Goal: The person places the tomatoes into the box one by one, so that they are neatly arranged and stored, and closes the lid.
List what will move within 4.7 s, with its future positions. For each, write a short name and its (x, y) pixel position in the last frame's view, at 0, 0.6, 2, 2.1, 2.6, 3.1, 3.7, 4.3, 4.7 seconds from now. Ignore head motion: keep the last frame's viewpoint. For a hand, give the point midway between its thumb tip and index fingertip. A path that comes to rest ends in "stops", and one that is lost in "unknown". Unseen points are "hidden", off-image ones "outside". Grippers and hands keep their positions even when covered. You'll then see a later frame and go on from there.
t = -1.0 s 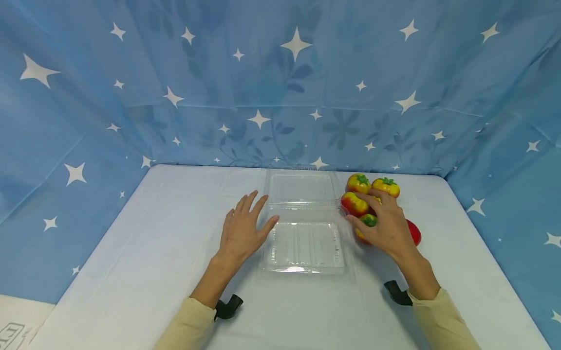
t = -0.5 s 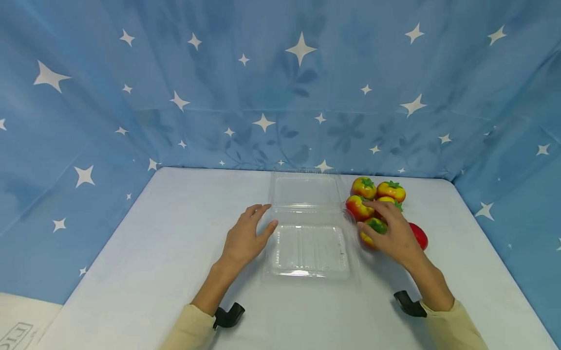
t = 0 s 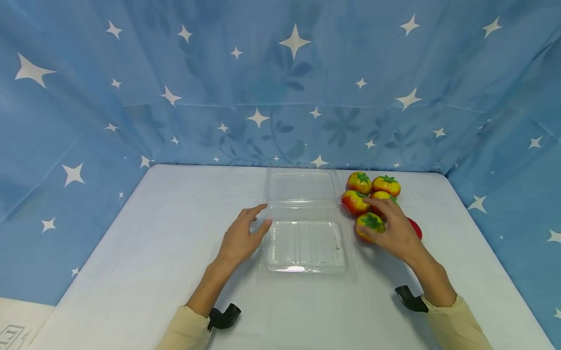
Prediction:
small red and yellow tomato: (370, 227) (370, 227) (366, 212) (365, 211) (359, 208) (352, 208) (343, 207) (327, 210) (323, 209)
right hand: (366, 217) (368, 223) (371, 211) (370, 211) (364, 208) (356, 208) (350, 203) (333, 209) (328, 210)

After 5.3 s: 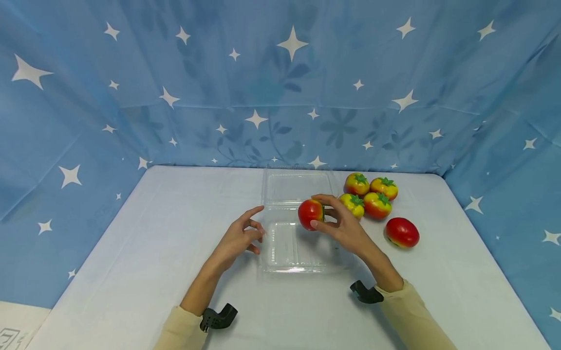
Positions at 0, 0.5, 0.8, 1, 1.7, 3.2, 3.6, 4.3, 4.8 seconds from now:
small red and yellow tomato: (311, 214) (303, 217) (299, 219) (293, 220) (285, 219) (279, 221) stops
right hand: (316, 212) (308, 215) (303, 217) (298, 219) (290, 218) (284, 219) (285, 220) (294, 213) (313, 205)

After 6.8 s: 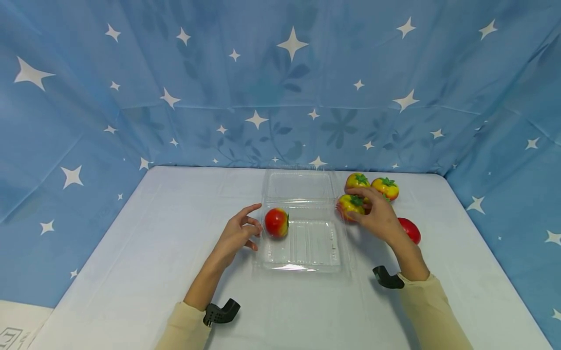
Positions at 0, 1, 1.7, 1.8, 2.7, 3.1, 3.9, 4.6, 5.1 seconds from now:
red and yellow tomato: (352, 207) (350, 208) (356, 202) (357, 200) (347, 198) (343, 198) (331, 204) (317, 213) (309, 220)
right hand: (354, 204) (354, 208) (362, 201) (364, 199) (352, 195) (348, 197) (336, 201) (322, 212) (315, 219)

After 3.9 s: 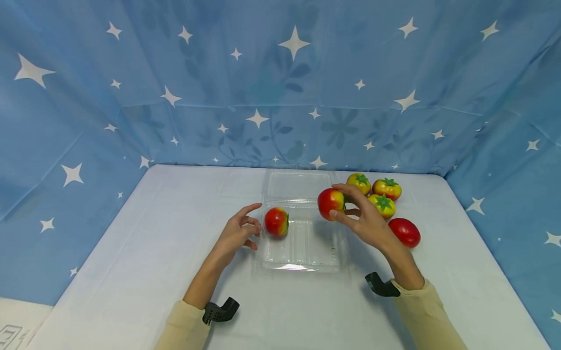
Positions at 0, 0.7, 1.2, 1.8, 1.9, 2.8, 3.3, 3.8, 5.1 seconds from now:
red and yellow tomato: (331, 204) (318, 212) (309, 220) (299, 227) (298, 229) (288, 239) (283, 243) (279, 245) (276, 248)
right hand: (337, 201) (323, 211) (316, 219) (305, 227) (304, 227) (290, 238) (286, 242) (283, 243) (281, 247)

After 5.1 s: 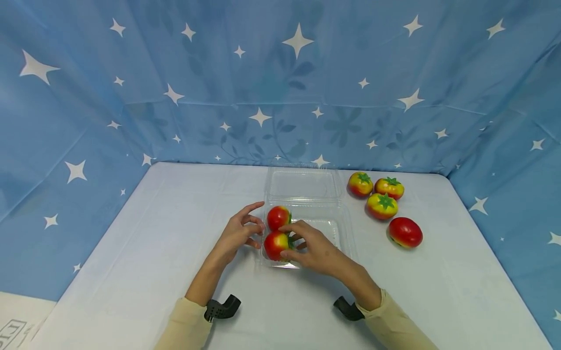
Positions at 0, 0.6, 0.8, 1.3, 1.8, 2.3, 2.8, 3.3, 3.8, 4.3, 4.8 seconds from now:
right hand: (283, 245) (296, 234) (302, 231) (320, 222) (333, 216) (343, 213) (359, 212) (377, 207) (389, 208) (400, 215) (405, 223)

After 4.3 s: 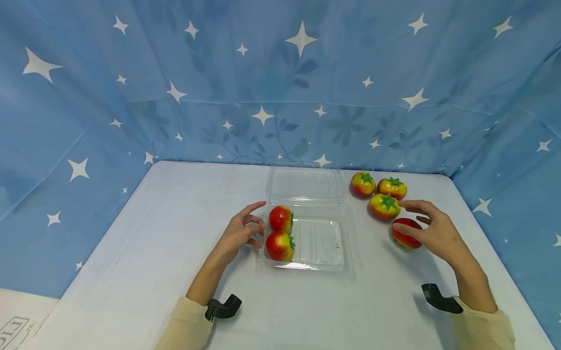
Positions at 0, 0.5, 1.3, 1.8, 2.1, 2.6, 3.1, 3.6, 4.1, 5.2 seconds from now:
wide red tomato: (407, 233) (407, 234) (406, 232) (406, 229) (405, 229) (395, 225) (387, 225) (382, 217) (370, 215) (350, 213)
right hand: (402, 215) (407, 224) (408, 230) (411, 227) (408, 225) (400, 222) (391, 219) (383, 210) (371, 209) (349, 209)

